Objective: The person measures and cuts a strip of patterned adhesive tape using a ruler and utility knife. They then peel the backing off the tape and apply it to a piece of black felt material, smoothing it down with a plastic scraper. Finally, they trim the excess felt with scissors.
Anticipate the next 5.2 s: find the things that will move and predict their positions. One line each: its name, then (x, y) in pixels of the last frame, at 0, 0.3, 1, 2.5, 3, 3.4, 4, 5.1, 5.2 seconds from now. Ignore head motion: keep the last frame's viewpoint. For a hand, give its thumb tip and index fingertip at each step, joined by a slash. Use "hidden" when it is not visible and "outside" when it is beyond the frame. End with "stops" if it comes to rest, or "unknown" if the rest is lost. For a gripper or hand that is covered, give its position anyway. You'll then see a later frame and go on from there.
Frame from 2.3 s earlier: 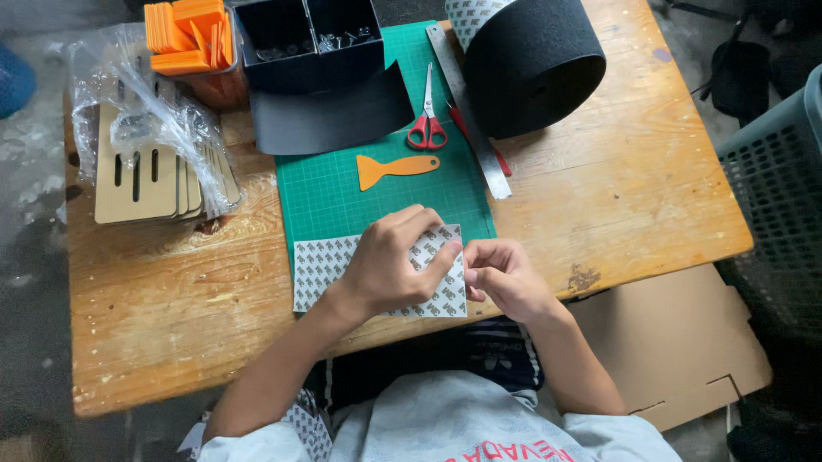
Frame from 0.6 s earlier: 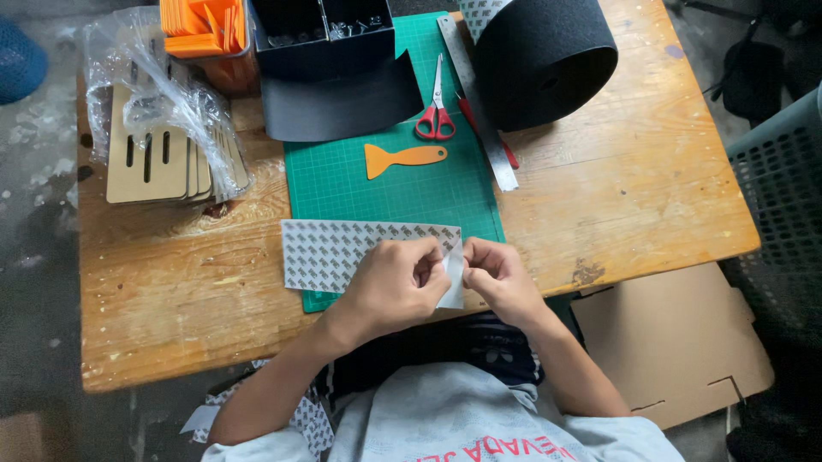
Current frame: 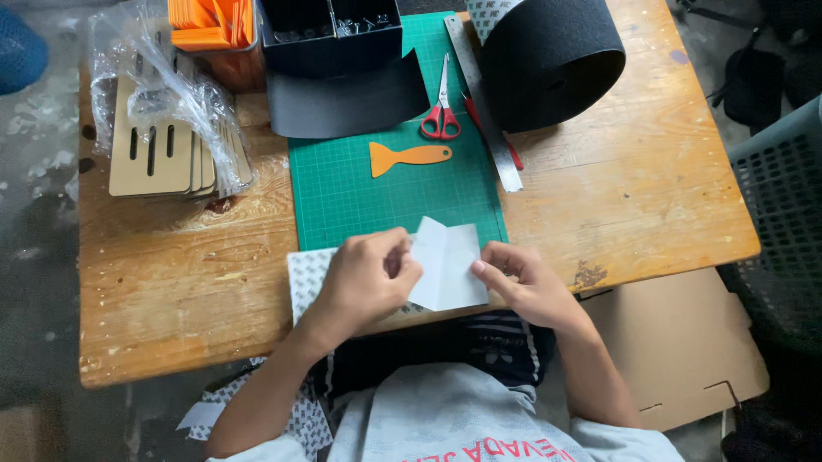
patterned adhesive tape strip with white backing: (421, 269) (407, 255) (356, 252) (314, 262) (312, 262) (322, 249) (194, 274) stops
black felt piece: (348, 103) (348, 103) (348, 103) (348, 103) (348, 103) (348, 103) (352, 101) (417, 232) (419, 237)
left hand: (407, 258)/(399, 268) (270, 270)/(264, 284) (324, 298)/(345, 283) (311, 294)/(309, 268) (309, 302)/(304, 282) (313, 294)/(309, 271) (316, 292)/(314, 269) (322, 239)/(294, 253) (326, 242)/(305, 253)
right hand: (475, 264)/(478, 278) (542, 248)/(546, 242) (509, 239)/(526, 215) (508, 234)/(521, 233) (542, 226)/(546, 234) (549, 224)/(551, 235) (452, 111)/(435, 101) (516, 209)/(514, 194) (519, 215)/(518, 208)

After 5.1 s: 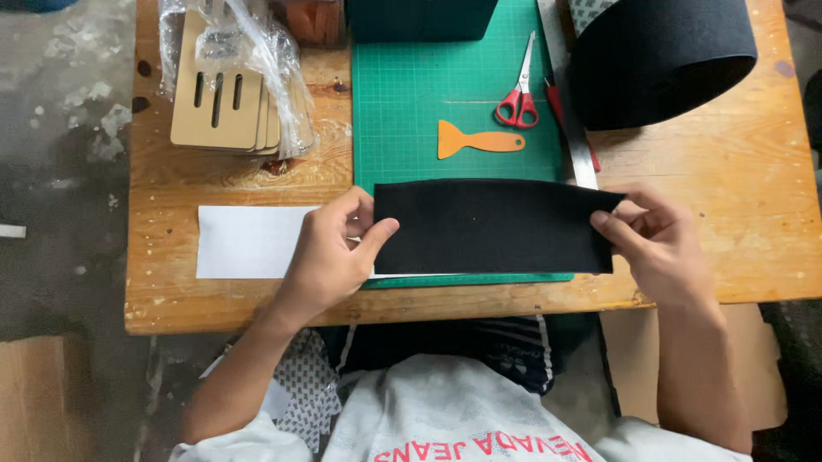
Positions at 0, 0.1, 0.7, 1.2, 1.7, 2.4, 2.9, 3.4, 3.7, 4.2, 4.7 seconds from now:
patterned adhesive tape strip with white backing: (263, 241) (263, 241) (305, 240) stops
black felt piece: (493, 227) (493, 232) (492, 239) (485, 240) (482, 240) (480, 241) stops
left hand: (393, 221)/(364, 233) (396, 225)/(373, 233) (367, 240)/(375, 239) (362, 242)/(381, 229) (362, 241)/(383, 227) (364, 242)/(387, 225) (369, 244)/(390, 226) (370, 241)/(390, 226) (370, 242)/(392, 226) stops
right hand: (598, 216)/(598, 200) (597, 222)/(598, 214) (575, 226)/(578, 226) (566, 225)/(567, 224) (562, 225)/(564, 224) (561, 227)/(564, 225) (561, 225)/(583, 238) (561, 224)/(576, 241) stops

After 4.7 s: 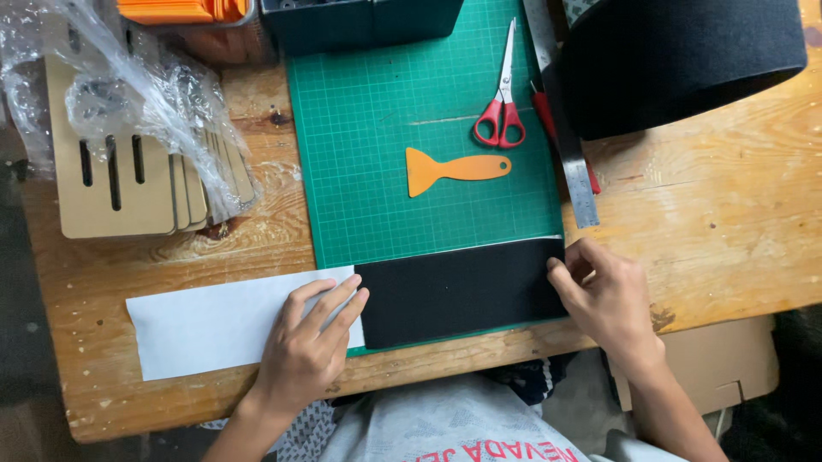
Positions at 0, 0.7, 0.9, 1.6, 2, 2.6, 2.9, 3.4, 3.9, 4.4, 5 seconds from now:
patterned adhesive tape strip with white backing: (257, 321) (258, 323) (258, 324) (256, 330) (256, 334) (355, 344) (354, 341) (345, 280) (318, 276) (313, 282) (308, 287)
black felt piece: (461, 293) (460, 292) (460, 293) (459, 293) (457, 300) (473, 338) (474, 330) hidden hidden hidden hidden
orange plastic scraper: (453, 169) (453, 169) (453, 169) (453, 169) (453, 169) (453, 169) (453, 169) (453, 169) (441, 177) (532, 260) (499, 249)
left hand: (344, 316)/(366, 293) (345, 313)/(368, 292) (345, 315)/(367, 292) (344, 315)/(368, 294) (345, 317)/(371, 299) (327, 410)/(345, 353) (299, 403)/(300, 359) (368, 382)/(385, 345) (524, 373)/(508, 302) (569, 376)/(541, 305) (568, 393)/(549, 318)
right hand: (554, 263)/(569, 279) (554, 262)/(571, 274) (554, 261)/(570, 274) (549, 260)/(583, 259) (554, 286)/(542, 249) (571, 364)/(560, 318) (592, 330)/(588, 334) (533, 248)/(562, 234) (446, 178)/(459, 169) (541, 271)/(526, 262) (510, 259)/(504, 260)

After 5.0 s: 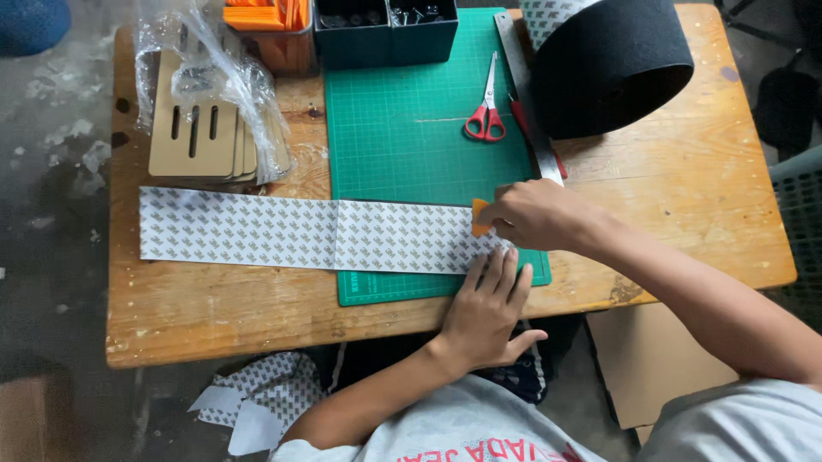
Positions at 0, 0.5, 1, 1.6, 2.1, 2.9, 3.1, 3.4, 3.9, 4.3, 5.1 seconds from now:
patterned adhesive tape strip with white backing: (331, 235) (331, 242) (323, 245) (353, 226) (350, 227) (351, 230) (342, 233) (330, 234) (344, 232) stops
orange plastic scraper: (488, 217) (390, 211) (324, 216) (521, 236) (511, 235) (370, 234) (351, 234) (339, 223) (518, 247) (510, 253) (445, 256)
left hand: (547, 334)/(529, 265) (541, 339)/(531, 269) (540, 335)/(527, 272) (560, 329)/(565, 269) (559, 321)/(546, 267) (550, 311)/(545, 272) (549, 306)/(544, 273) (553, 325)/(542, 279) (572, 351)/(575, 289) (561, 347)/(564, 292) (542, 339)/(550, 288)
right hand: (497, 224)/(493, 229) (401, 217)/(396, 225) (337, 220)/(334, 221) (527, 244)/(518, 241) (518, 246)/(518, 247) (371, 238)/(367, 251) (355, 236)/(348, 247) (344, 231)/(335, 235) (524, 259)/(513, 257) (520, 263)/(509, 265) (452, 270)/(459, 271)

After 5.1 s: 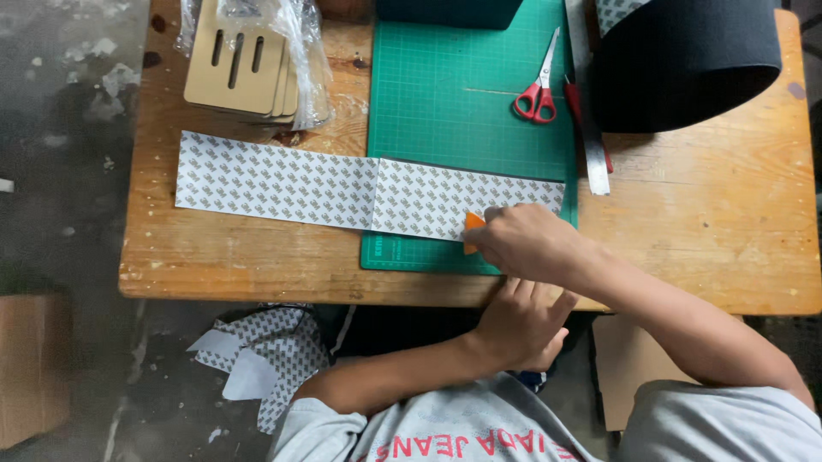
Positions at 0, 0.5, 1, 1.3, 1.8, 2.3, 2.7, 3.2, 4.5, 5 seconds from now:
patterned adhesive tape strip with white backing: (372, 194) (373, 194) (372, 189) (373, 191) (365, 189) (368, 191) (370, 193) (435, 256) (536, 236) (534, 233)
orange plastic scraper: (477, 232) (386, 227) (444, 210) (451, 216) (377, 208) (431, 186) (553, 230) (486, 226) (512, 210) (483, 197)
left hand: (561, 331)/(579, 281) (552, 328)/(573, 277) (545, 307)/(553, 270) (547, 315)/(529, 268) (552, 317)/(528, 267) (545, 307)/(536, 251) (414, 225)/(432, 193) (461, 265)/(447, 220) (540, 318)/(525, 256) (538, 319)/(520, 260)
right hand: (482, 248)/(487, 250) (395, 237)/(388, 243) (448, 226)/(445, 224) (459, 231)/(460, 233) (383, 210)/(383, 214) (433, 198)/(419, 185) (549, 247)/(550, 212) (483, 252)/(479, 221) (515, 228)/(506, 227) (488, 213)/(491, 218)

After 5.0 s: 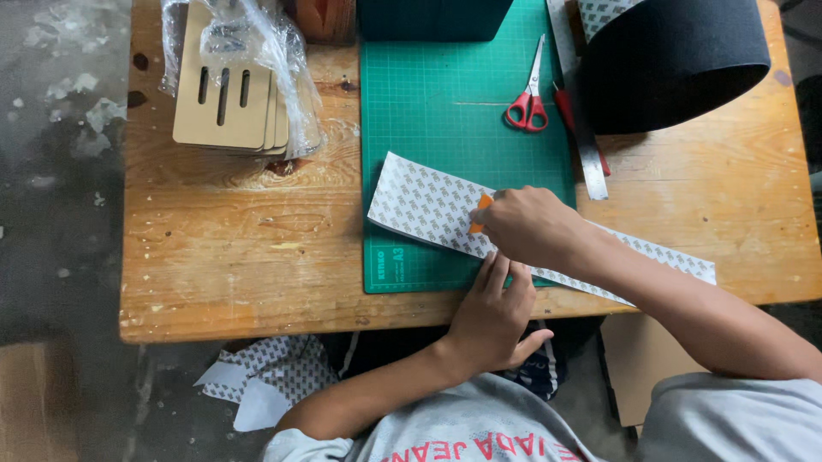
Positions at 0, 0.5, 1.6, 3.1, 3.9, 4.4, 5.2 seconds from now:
patterned adhesive tape strip with white backing: (537, 246) (528, 245) (538, 239) (552, 239) (564, 239) (561, 242) (547, 259)
orange plastic scraper: (483, 213) (417, 185) (490, 242) (381, 191) (460, 226) (399, 200) (534, 222)
left hand: (548, 333)/(525, 275) (552, 330)/(524, 269) (548, 329)/(524, 274) (555, 339)/(535, 272) (558, 339)/(544, 299) (554, 329)/(539, 291) (571, 314)/(547, 260)
right hand: (489, 228)/(493, 233) (423, 203)/(415, 205) (496, 259)/(487, 254) (383, 209)/(379, 203) (467, 247)/(467, 248) (407, 214)/(404, 215) (535, 240)/(529, 236)

